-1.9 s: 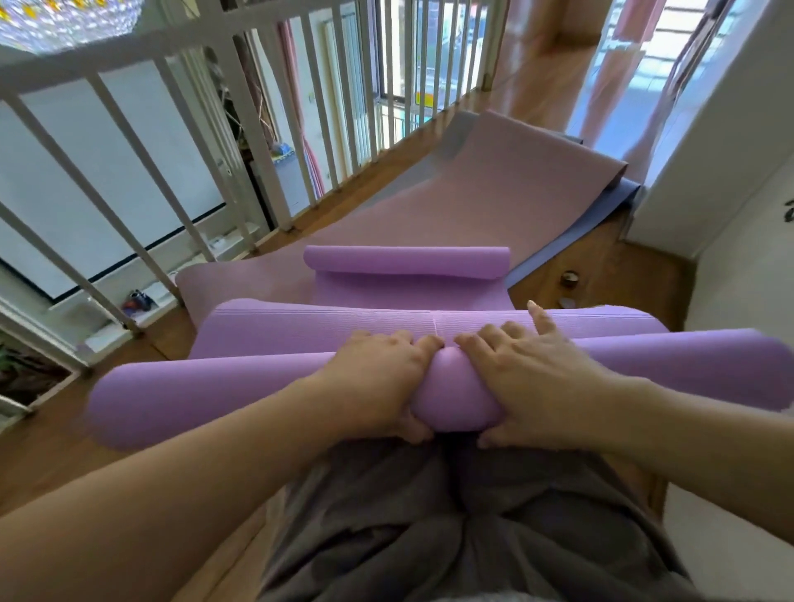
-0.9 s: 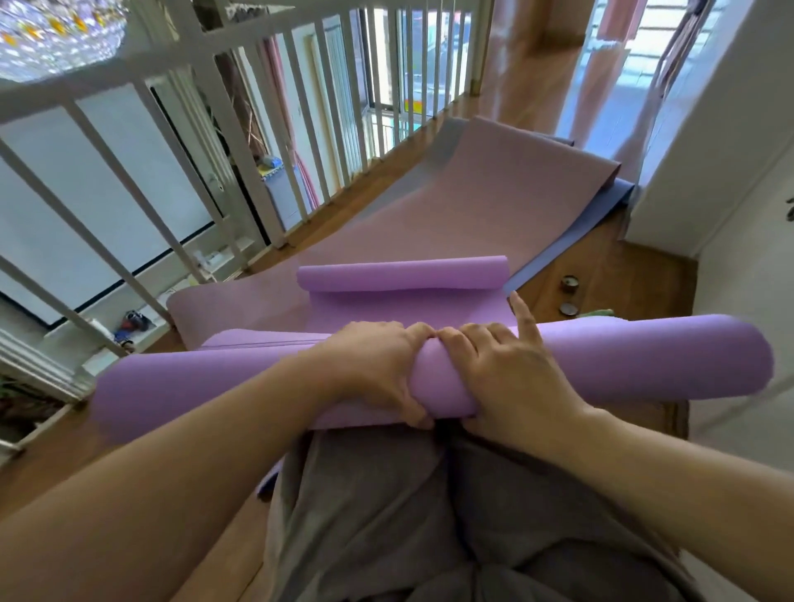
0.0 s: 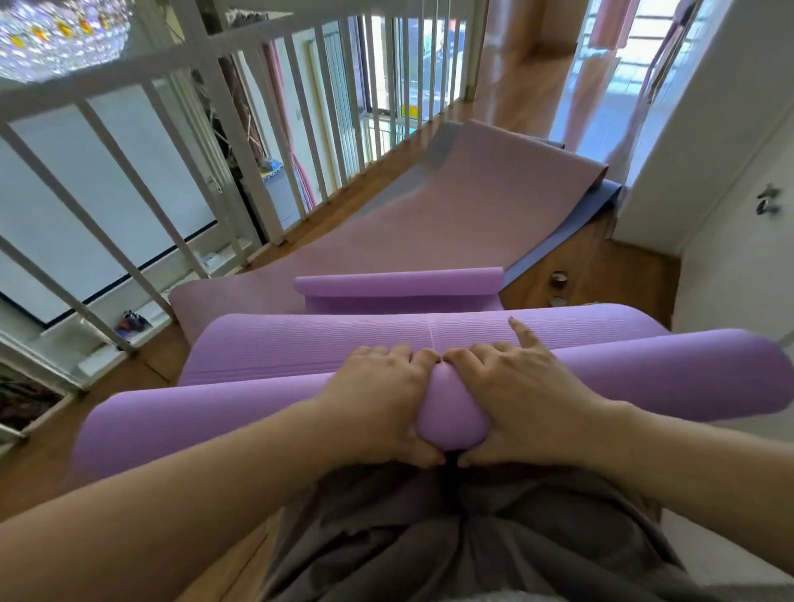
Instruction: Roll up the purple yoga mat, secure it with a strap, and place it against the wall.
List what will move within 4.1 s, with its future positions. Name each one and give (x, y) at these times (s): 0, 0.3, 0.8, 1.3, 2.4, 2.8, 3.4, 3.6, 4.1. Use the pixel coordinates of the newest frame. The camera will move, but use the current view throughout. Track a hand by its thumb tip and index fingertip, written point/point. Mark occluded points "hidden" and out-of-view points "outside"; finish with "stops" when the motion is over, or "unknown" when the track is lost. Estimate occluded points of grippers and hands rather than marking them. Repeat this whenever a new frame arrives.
purple yoga mat: (447, 379) (442, 368) (435, 349) (433, 331) (439, 345) (433, 331) (432, 315) (442, 352) (445, 347)
left hand: (445, 448)/(439, 351) (440, 430)/(434, 333) (439, 397)/(432, 308) (421, 373)/(427, 285) (431, 391)/(425, 300) (430, 359)/(421, 293) (422, 351)/(422, 286) (430, 391)/(438, 323) (445, 384)/(434, 306)
right hand: (447, 456)/(438, 355) (446, 435)/(436, 342) (450, 402)/(437, 321) (455, 373)/(440, 298) (449, 396)/(429, 317) (450, 372)/(432, 295) (445, 347)/(429, 278) (462, 393)/(440, 320) (459, 393)/(431, 320)

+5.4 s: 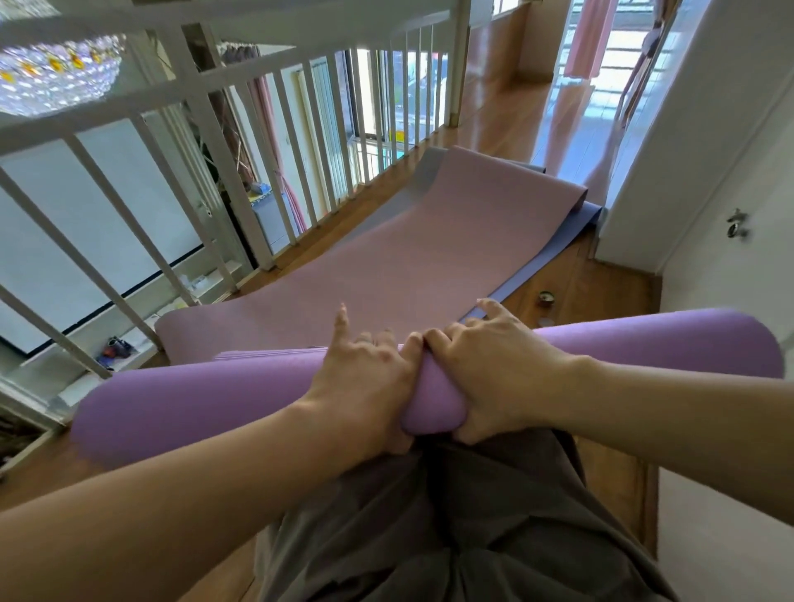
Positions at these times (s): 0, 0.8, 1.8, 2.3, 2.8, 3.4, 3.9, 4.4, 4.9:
purple yoga mat: (432, 387) (432, 362) (431, 378) (424, 373) (426, 391) (427, 372) (427, 389) (427, 379) (433, 357)
left hand: (412, 420)/(419, 322) (421, 403)/(423, 310) (430, 432)/(426, 331) (426, 406)/(424, 337) (421, 455)/(420, 345) (425, 423)/(420, 319) (426, 433)/(426, 351) (434, 441)/(420, 329) (427, 409)/(416, 309)
right hand: (440, 426)/(424, 350) (440, 410)/(425, 324) (450, 434)/(422, 352) (426, 416)/(410, 332) (437, 459)/(410, 370) (448, 416)/(411, 347) (445, 447)/(419, 363) (442, 424)/(409, 373) (452, 400)/(420, 346)

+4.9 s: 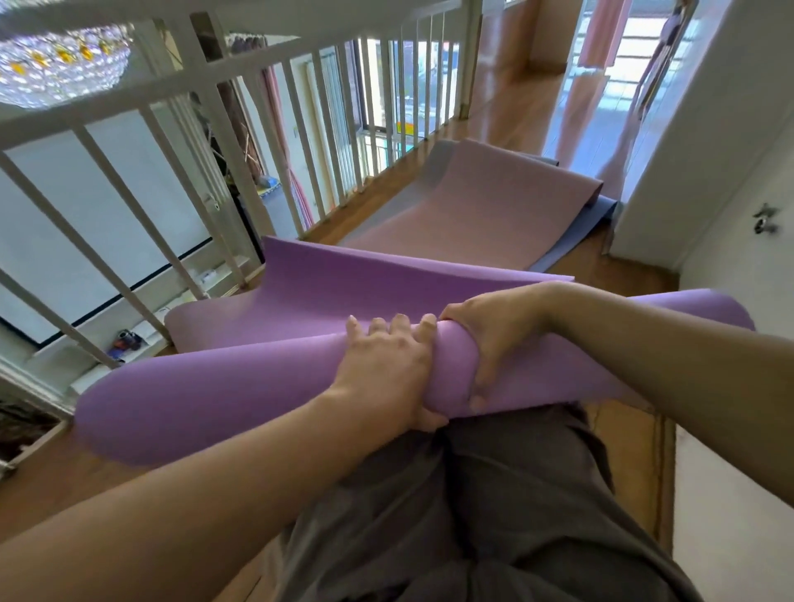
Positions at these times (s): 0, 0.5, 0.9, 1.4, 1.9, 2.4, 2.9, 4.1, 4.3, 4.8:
purple yoga mat: (449, 357) (437, 356) (442, 361) (441, 347) (437, 334) (440, 359) (437, 356) (437, 360) (440, 354) (439, 341)
left hand: (442, 412)/(431, 307) (436, 393)/(430, 330) (448, 421)/(437, 316) (445, 403)/(426, 302) (429, 385)/(422, 287) (440, 416)/(430, 314) (436, 417)/(434, 316) (426, 437)/(435, 324) (432, 425)/(443, 321) (434, 418)/(434, 318)
right hand: (470, 403)/(435, 345) (449, 415)/(431, 332) (449, 429)/(425, 352) (461, 412)/(425, 317) (444, 387)/(423, 293) (439, 401)/(424, 323) (451, 295)/(444, 273) (452, 223)/(434, 212) (459, 223)/(439, 211) (458, 221)/(438, 219)

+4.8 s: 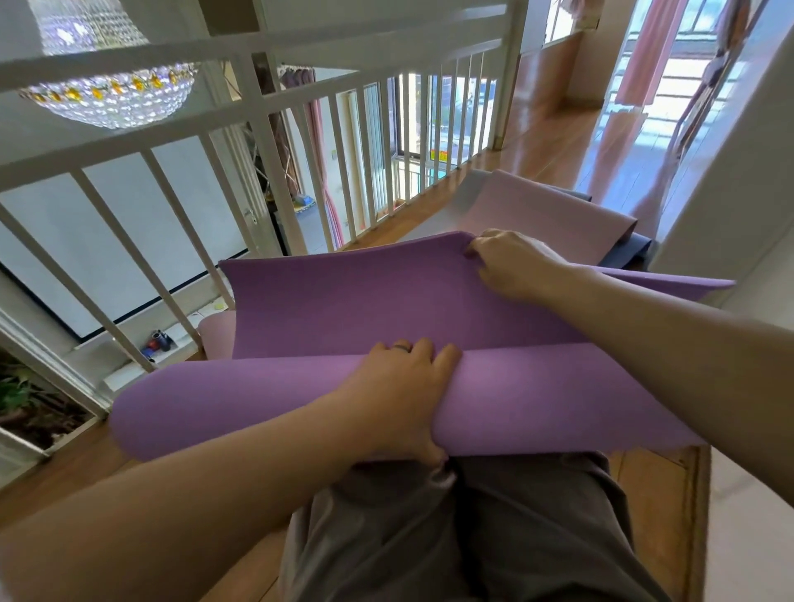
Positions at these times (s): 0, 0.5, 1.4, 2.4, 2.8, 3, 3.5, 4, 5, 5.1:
purple yoga mat: (462, 375) (459, 408) (456, 417) (455, 400) (448, 421) (450, 416) (453, 257) (544, 148) (576, 285) (579, 286)
left hand: (452, 452)/(458, 352) (437, 472)/(463, 360) (444, 480)/(458, 367) (447, 454)/(450, 346) (425, 460)/(442, 361) (431, 450)/(444, 361) (438, 300)/(422, 228) (520, 208)/(494, 137) (547, 237)/(544, 269) (549, 233)/(546, 270)
right hand: (487, 259)/(468, 254) (491, 273)/(462, 280) (486, 308)/(457, 321) (485, 317)/(455, 331) (488, 354)/(463, 373) (482, 346)/(467, 351) (520, 191)/(519, 177) (672, 81)/(604, 118) (628, 253)/(596, 296) (627, 256)/(602, 298)

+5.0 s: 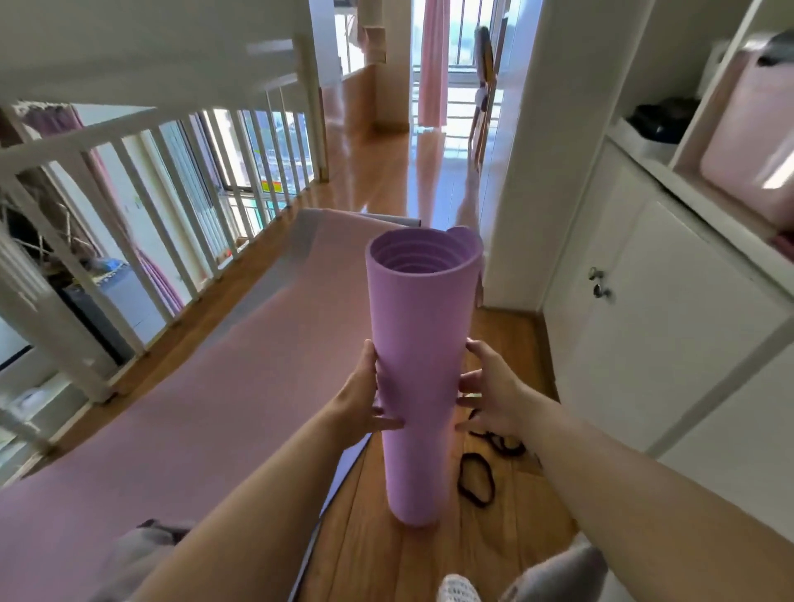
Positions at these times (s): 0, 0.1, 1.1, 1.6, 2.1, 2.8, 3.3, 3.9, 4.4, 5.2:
purple yoga mat: (422, 379) (425, 379) (461, 414) (447, 414) (436, 394) (427, 398) (434, 375) (441, 453) (376, 336) (335, 331)
left hand: (374, 335)/(385, 360) (375, 333)/(387, 361) (457, 244)/(439, 294) (448, 315)/(434, 321) (442, 335)/(432, 327) (440, 322)/(427, 334) (436, 286)/(435, 311) (447, 393)/(444, 356) (382, 376)/(382, 319) (345, 353)/(344, 329)
right hand: (462, 336)/(446, 380) (461, 339)/(451, 379) (534, 221)/(482, 288) (465, 326)/(468, 315) (446, 340)/(454, 333) (428, 340)/(434, 340) (437, 319)/(432, 325) (453, 411)/(436, 386) (390, 377)/(377, 302) (354, 351)/(348, 325)

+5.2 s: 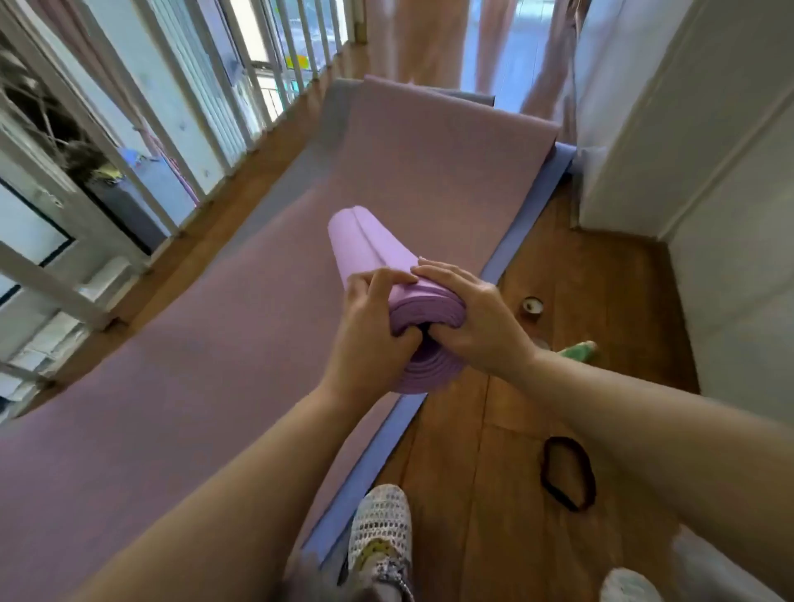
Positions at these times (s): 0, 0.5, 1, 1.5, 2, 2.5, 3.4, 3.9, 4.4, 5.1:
purple yoga mat: (395, 283) (444, 304) (458, 314) (470, 298) hidden hidden hidden hidden hidden hidden
black elastic strap loop: (568, 473) (568, 473) (566, 472) (595, 355) hidden hidden hidden hidden hidden hidden
left hand: (410, 322)/(409, 278) (519, 385)/(511, 356) (530, 412)/(536, 385) (501, 336)/(515, 290) (636, 419)/(568, 247) unknown
right hand: (426, 321)/(414, 268) (525, 397)/(522, 346) (585, 465)/(574, 450) (632, 348)/(603, 338) unknown

